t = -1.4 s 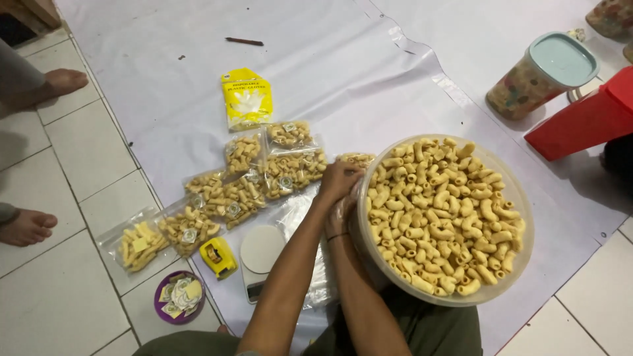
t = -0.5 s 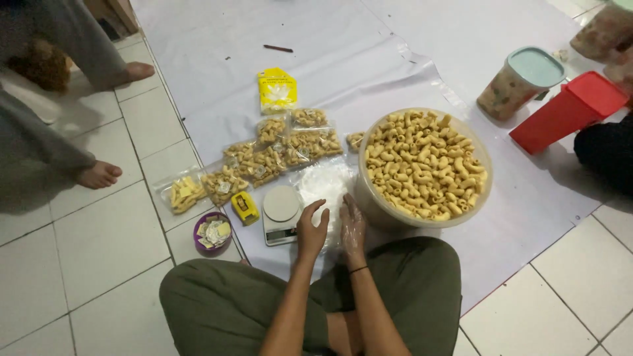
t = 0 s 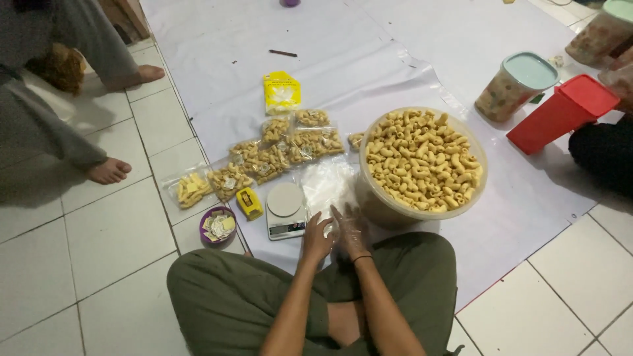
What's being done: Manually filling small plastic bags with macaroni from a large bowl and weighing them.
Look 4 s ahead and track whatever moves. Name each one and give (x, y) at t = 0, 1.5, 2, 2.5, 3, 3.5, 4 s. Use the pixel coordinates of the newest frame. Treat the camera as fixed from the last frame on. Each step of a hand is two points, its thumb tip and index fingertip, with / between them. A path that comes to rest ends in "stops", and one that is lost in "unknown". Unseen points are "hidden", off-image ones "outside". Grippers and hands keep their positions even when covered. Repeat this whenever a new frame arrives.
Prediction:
small clear plastic bag: hidden hidden (327, 232) (338, 236) (344, 226) (336, 235) (335, 236)
left hand: (332, 234)/(333, 220) (323, 220)/(329, 213) (320, 219)/(322, 215) (340, 227)/(340, 225) (342, 215)/(342, 214) (337, 226)/(338, 224) (333, 222)/(331, 222)
right hand: (333, 234)/(332, 204) (333, 220)/(334, 214) (336, 223)/(349, 208) (347, 221)/(345, 218) (351, 215)/(353, 204) (339, 225)/(342, 212) (344, 223)/(350, 214)

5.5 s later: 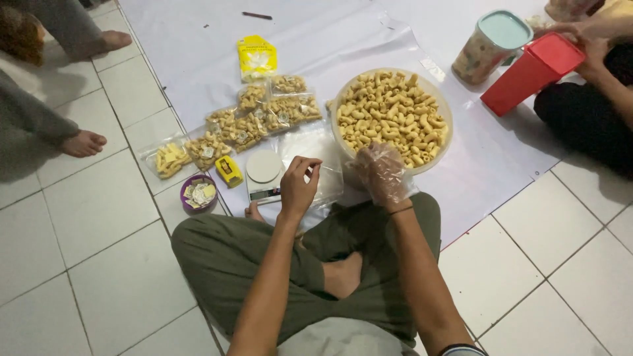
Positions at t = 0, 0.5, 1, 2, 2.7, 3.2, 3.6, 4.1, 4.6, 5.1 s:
small clear plastic bag: (326, 182) (320, 184) (334, 171) (334, 170) (333, 178) (327, 180) (332, 176) (338, 175) stops
left hand: (318, 168)/(321, 164) (312, 168)/(315, 164) (322, 157)/(323, 152) (329, 153)/(336, 149) (331, 164)/(338, 149) (315, 168)/(328, 154) (318, 170)/(331, 156) (323, 167)/(336, 153) stops
right hand: (351, 166)/(357, 152) (384, 165)/(383, 165) (388, 152)/(387, 137) (398, 142)/(394, 145) (337, 159)/(335, 152) (329, 177)/(335, 162) (366, 157)/(373, 140) (376, 154)/(379, 152) (377, 149)/(378, 143) (381, 144)/(380, 141)

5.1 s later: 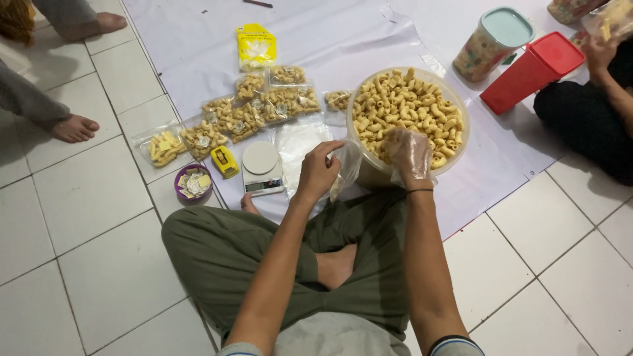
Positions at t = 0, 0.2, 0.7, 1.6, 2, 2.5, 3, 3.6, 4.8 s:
left hand: (333, 159)/(344, 144) (332, 159)/(343, 144) (334, 158)/(339, 140) (333, 160)/(341, 142) (333, 157)/(340, 139) (334, 157)/(340, 138) stops
right hand: (388, 140)/(386, 137) (392, 136)/(395, 127) (337, 145)/(341, 134) (373, 148)/(380, 124) (373, 151)/(378, 135) (373, 150)/(377, 139) (368, 132)/(373, 120) (342, 161)/(340, 139) (392, 132)/(392, 122)

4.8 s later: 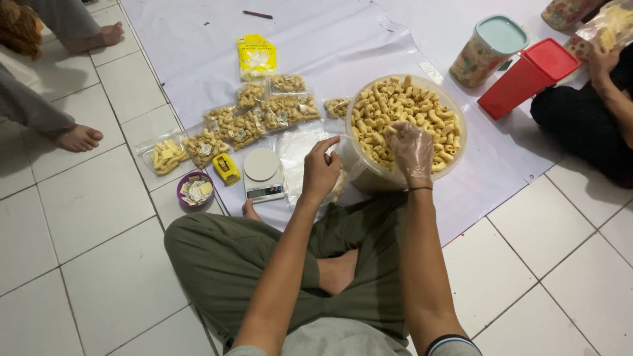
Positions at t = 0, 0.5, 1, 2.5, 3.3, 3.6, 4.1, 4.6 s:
right hand: (389, 136)/(389, 127) (344, 149)/(344, 140) (350, 157)/(344, 145) (381, 145)/(376, 141) (386, 149)/(392, 143) (389, 141)/(386, 139) (387, 132)/(388, 121) (341, 149)/(342, 138)

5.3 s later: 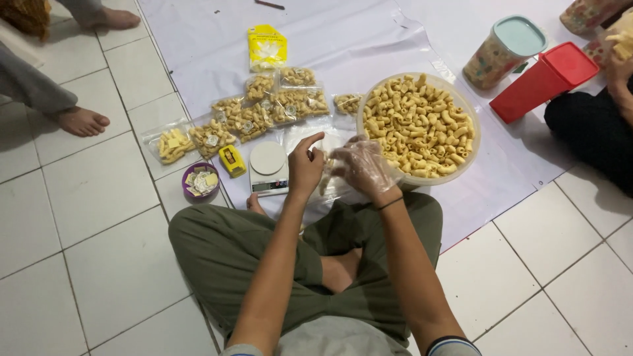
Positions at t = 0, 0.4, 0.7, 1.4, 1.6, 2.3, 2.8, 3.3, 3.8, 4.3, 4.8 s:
small clear plastic bag: (331, 170) (313, 176) (292, 165) (259, 162) stops
left hand: (314, 152)/(323, 136) (265, 147)/(267, 143) (229, 149)/(232, 145) (292, 191)/(289, 179) (309, 190)/(301, 172) (309, 186)/(300, 171) (302, 195)/(299, 183) (241, 183)/(237, 176) (246, 189)/(239, 171) (265, 195)/(263, 192) (307, 227)/(304, 224)
right hand: (332, 177)/(334, 158) (316, 148)/(314, 144) (285, 145)/(286, 148) (319, 162)/(314, 148) (315, 162)/(317, 146) (316, 166)/(319, 151) (303, 170)/(299, 159) (285, 191)/(289, 175) (283, 183)/(294, 173) (296, 180)/(300, 160) (289, 181)/(290, 179)

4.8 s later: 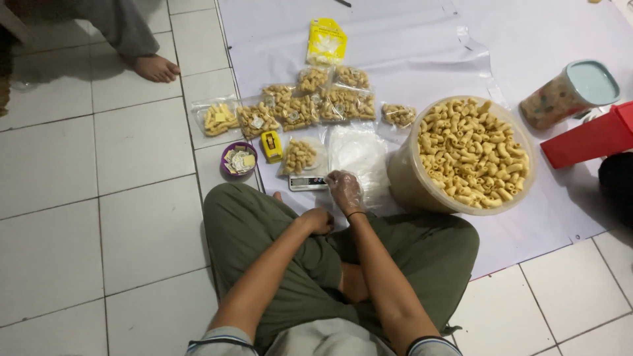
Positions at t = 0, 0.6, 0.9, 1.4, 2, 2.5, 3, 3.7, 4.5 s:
left hand: (332, 229)/(329, 225) (330, 231)/(330, 224) (322, 202)/(326, 200) (286, 167)/(290, 159) (296, 177)/(293, 156) (301, 170)/(296, 145) (300, 158)/(297, 133) (328, 154)/(331, 144) (318, 156)/(316, 149)
right hand: (326, 179)/(328, 178) (326, 181)/(326, 179) (327, 183)/(326, 180) (325, 179)/(325, 177) (338, 170)/(336, 168) (335, 159)/(332, 152) (328, 164)/(328, 155) (328, 161)/(328, 160) (430, 175)/(442, 166)

